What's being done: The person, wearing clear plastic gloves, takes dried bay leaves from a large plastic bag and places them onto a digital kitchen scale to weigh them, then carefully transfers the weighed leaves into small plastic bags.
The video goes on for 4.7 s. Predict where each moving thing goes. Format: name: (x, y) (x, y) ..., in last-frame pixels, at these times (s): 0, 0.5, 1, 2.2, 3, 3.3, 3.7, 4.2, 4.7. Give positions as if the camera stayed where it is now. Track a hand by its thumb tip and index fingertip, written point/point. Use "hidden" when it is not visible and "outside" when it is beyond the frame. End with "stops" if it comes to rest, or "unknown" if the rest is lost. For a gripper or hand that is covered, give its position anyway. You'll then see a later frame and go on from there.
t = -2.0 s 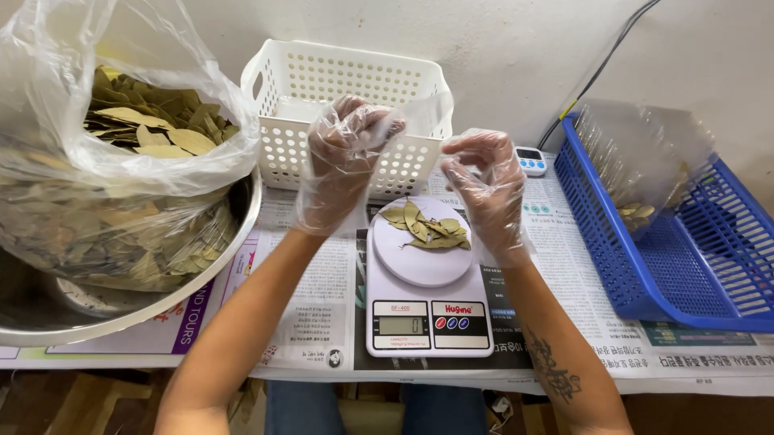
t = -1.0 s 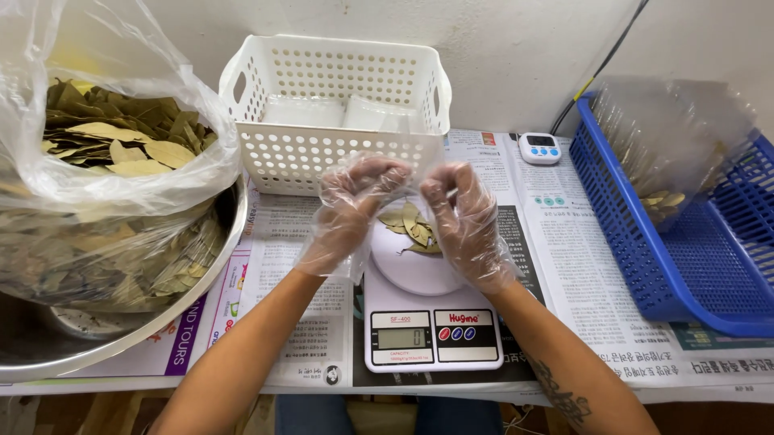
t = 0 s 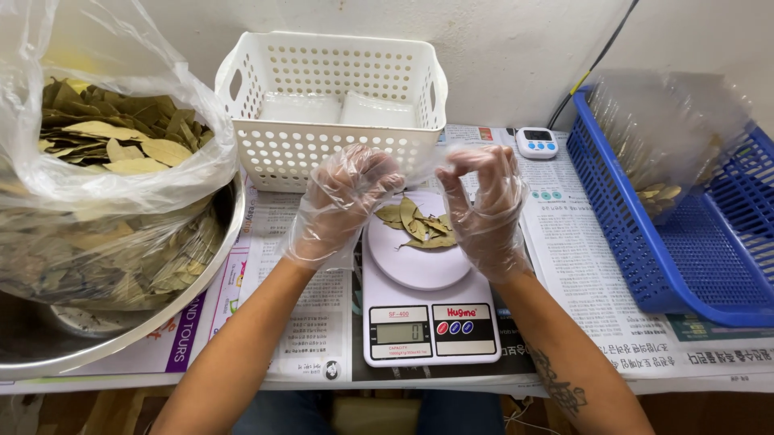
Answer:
small clear plastic bag: (420, 169) (413, 171) (412, 169) (423, 201) (347, 200) (345, 199) (326, 218) hidden hidden
left hand: (398, 168)/(385, 174) (397, 165)/(385, 181) (398, 158)/(374, 144) (431, 246)/(449, 165) (350, 205)/(319, 159) (340, 218)/(339, 193) (269, 186)/(296, 180) (289, 181)/(311, 185) (295, 185)/(313, 187)
right hand: (439, 167)/(451, 156) (435, 167)/(439, 160) (444, 163)/(441, 167) (526, 167)/(396, 168) (414, 225)/(385, 204) (328, 185)/(311, 173) (137, 144)/(139, 147) (98, 142)/(87, 124) (96, 123)/(87, 121)

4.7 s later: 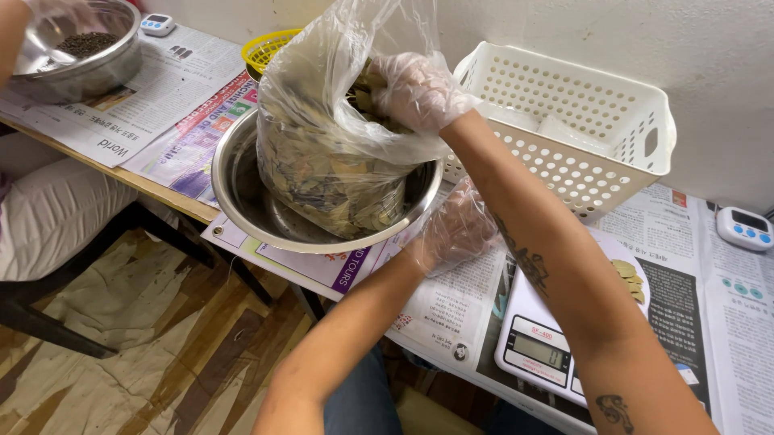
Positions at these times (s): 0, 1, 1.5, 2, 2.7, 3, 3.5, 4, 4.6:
small clear plastic bag: hidden hidden hidden (519, 210) (517, 226) (520, 229) stops
handful of dried bay leaves: (369, 85) (385, 60) (400, 53) (438, 74) (704, 154) (725, 251) (634, 274) (626, 281) (600, 275)
left hand: (474, 181)/(494, 188) (483, 174)/(498, 180) (498, 220)/(518, 196) (499, 220)/(519, 191) (502, 215)/(528, 187) (498, 235)/(539, 199) stops
right hand: (372, 85)/(364, 82) (384, 54)/(379, 68) (409, 39)/(394, 38) (440, 63)/(440, 56) (672, 128)/(677, 115) (686, 226)/(688, 214) (626, 249)/(619, 235) (606, 276)/(586, 251) (546, 291)/(554, 244)

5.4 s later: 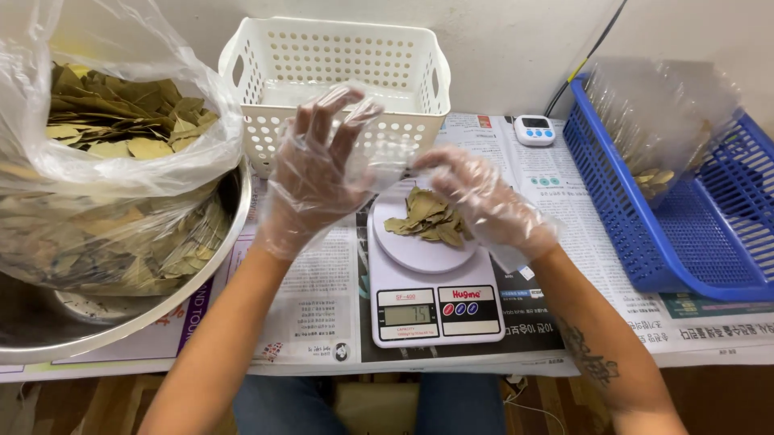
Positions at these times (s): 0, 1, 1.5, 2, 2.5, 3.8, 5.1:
small clear plastic bag: (387, 163) (401, 204) (401, 188) (409, 199) (401, 184) (380, 172) (393, 162)
small bunch of bay leaves: hidden hidden hidden hidden hidden (417, 201) (446, 146)
left hand: (377, 164)/(372, 113) (393, 201)/(413, 156) (390, 191)/(398, 140) (406, 193)/(419, 156) (392, 187)/(395, 135) (360, 173)/(358, 115) (385, 196)/(366, 127)
right hand: (426, 174)/(405, 173) (466, 200)/(458, 202) (452, 190)/(446, 185) (413, 208)/(410, 190) (406, 225)/(386, 218) (418, 200)/(416, 190) (447, 154)/(454, 148)

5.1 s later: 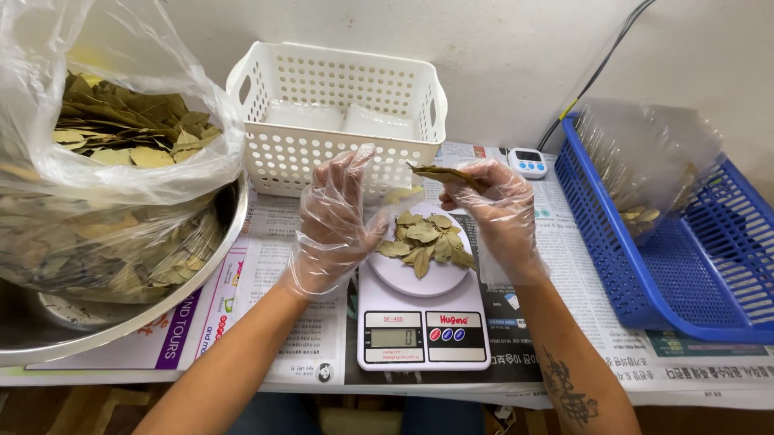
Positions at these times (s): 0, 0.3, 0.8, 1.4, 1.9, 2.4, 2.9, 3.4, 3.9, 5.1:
small clear plastic bag: (393, 187) (387, 182) (412, 207) (409, 208) (409, 196) (411, 210) (423, 214) (428, 211) (426, 195) (426, 194)
small bunch of bay leaves: (445, 175) (443, 175) (424, 198) (400, 211) (409, 200) (407, 213) (418, 212) (428, 206) (422, 195) (414, 204)
left hand: (383, 219)/(368, 153) (379, 210)/(363, 148) (402, 211)/(410, 165) (400, 223)/(403, 169) (387, 185)/(357, 147) (390, 190)/(390, 190) (416, 221)/(412, 205) (416, 219)/(415, 209) (409, 212)/(403, 202) (409, 212)/(405, 194)
right hand: (446, 183)/(453, 178) (450, 183)/(445, 181) (433, 198)/(438, 196) (417, 210)/(418, 193) (452, 186)/(437, 176) (427, 220)/(427, 211) (437, 205)/(436, 209) (434, 198)/(436, 190) (444, 184)/(445, 189) (450, 179)/(459, 186)

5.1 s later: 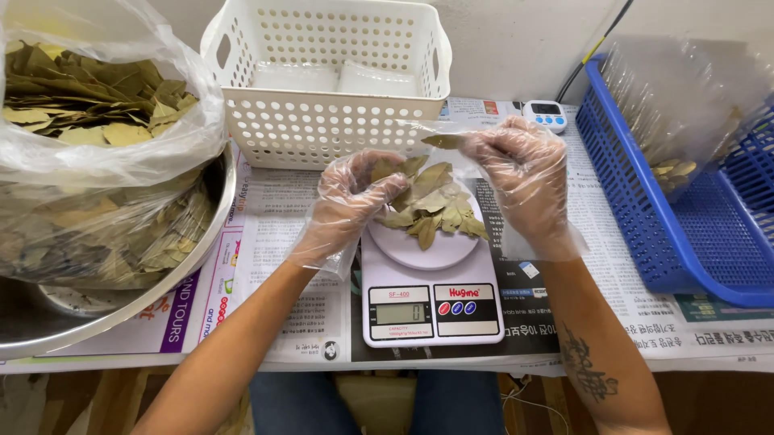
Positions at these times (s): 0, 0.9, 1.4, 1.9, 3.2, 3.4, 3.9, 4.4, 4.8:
small clear plastic bag: (429, 160) (424, 172) (411, 169) (409, 169) (389, 143) (364, 128) (374, 139) (380, 145) (384, 147)
handful of dried bay leaves: (433, 214) (433, 214) (433, 214) (433, 214) (433, 214) (433, 214) (409, 210) (422, 216) (410, 208)
small bunch of bay leaves: (417, 172) (409, 173) (392, 161) (392, 158) (378, 148) (353, 133) (364, 140) (368, 144) (373, 146)
left hand: (412, 180)/(407, 161) (415, 177)/(418, 163) (394, 164)/(395, 154) (418, 184)/(408, 161) (395, 151)/(372, 129) (367, 143)/(347, 124) (375, 149)/(357, 128) (379, 150)/(363, 132) (380, 151)/(366, 136)
right hand: (456, 141)/(466, 147) (425, 156)/(449, 185) (431, 170)/(438, 168) (419, 182)/(423, 162) (442, 151)/(448, 148) (459, 156)/(462, 146) (417, 215)/(412, 190) (436, 249)/(425, 184) (434, 219)/(423, 196)

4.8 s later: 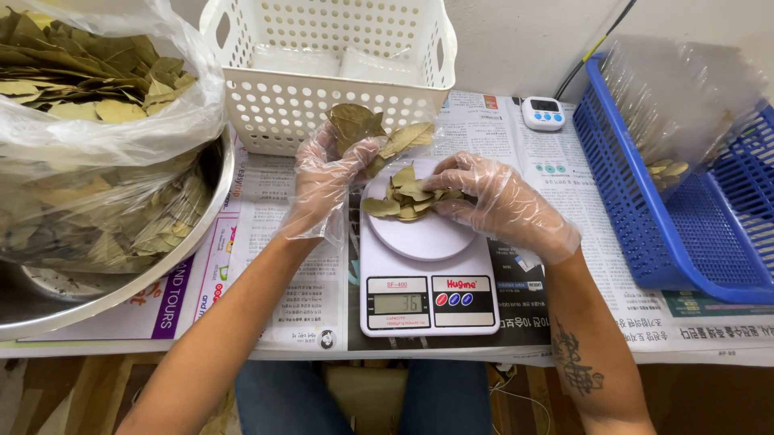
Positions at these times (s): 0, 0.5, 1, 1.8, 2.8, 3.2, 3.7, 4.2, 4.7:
small clear plastic bag: (383, 133) (386, 140) (377, 134) (373, 133) (376, 133) (377, 137) (377, 138) (395, 148) (401, 150)
handful of dried bay leaves: (409, 196) (401, 192) (388, 200) (419, 194) (410, 194) (417, 197) (422, 206) stops
small bunch of bay leaves: (373, 132) (377, 138) (368, 132) (363, 130) (366, 131) (367, 134) (369, 135) (387, 144) (391, 147)
single long bay leaf: hidden hidden hidden hidden hidden hidden hidden (526, 107) (487, 117)
left hand: (380, 137)/(366, 121) (385, 140)/(373, 128) (383, 131)/(367, 120) (376, 133)/(360, 120) (382, 132)/(364, 121) (380, 133)/(364, 123) (384, 131)/(368, 117) (396, 152)/(380, 132) (403, 157)/(387, 132)
right hand: (432, 207)/(421, 185) (400, 234)/(398, 171) (371, 234)/(365, 183) (440, 149)/(436, 150) (416, 182)/(411, 188) (438, 169)/(429, 164) (420, 176)/(418, 160) (520, 115)/(562, 74) (493, 128)/(505, 99)

